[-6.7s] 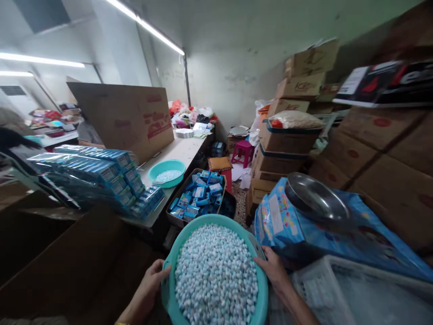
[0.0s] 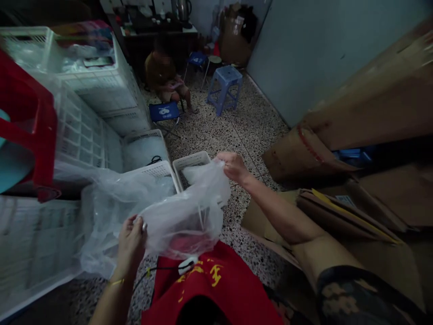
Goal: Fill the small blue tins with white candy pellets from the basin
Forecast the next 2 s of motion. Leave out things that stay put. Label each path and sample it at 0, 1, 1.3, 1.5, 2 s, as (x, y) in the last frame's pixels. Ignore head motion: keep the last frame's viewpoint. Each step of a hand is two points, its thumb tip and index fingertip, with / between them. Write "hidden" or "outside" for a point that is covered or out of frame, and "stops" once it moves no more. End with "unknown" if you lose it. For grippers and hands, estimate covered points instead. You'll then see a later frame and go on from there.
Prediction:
large clear plastic bag: (186, 212) (190, 187) (185, 189) stops
left hand: (146, 217)/(142, 216) (148, 203)/(150, 198) (85, 242)/(67, 240) outside outside
right hand: (216, 160)/(218, 167) (180, 215)/(172, 205) (174, 227)/(173, 228) (155, 208)/(156, 208) (104, 267)/(114, 247)

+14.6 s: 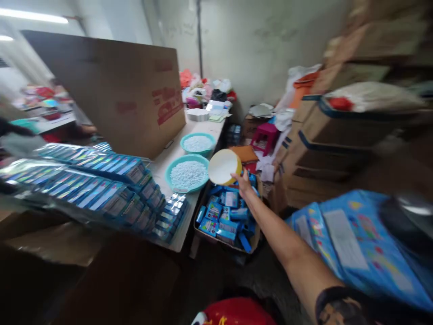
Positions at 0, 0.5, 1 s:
yellow bowl with white inside: (224, 167) outside hidden
right hand: (232, 174)/(238, 164) outside unknown

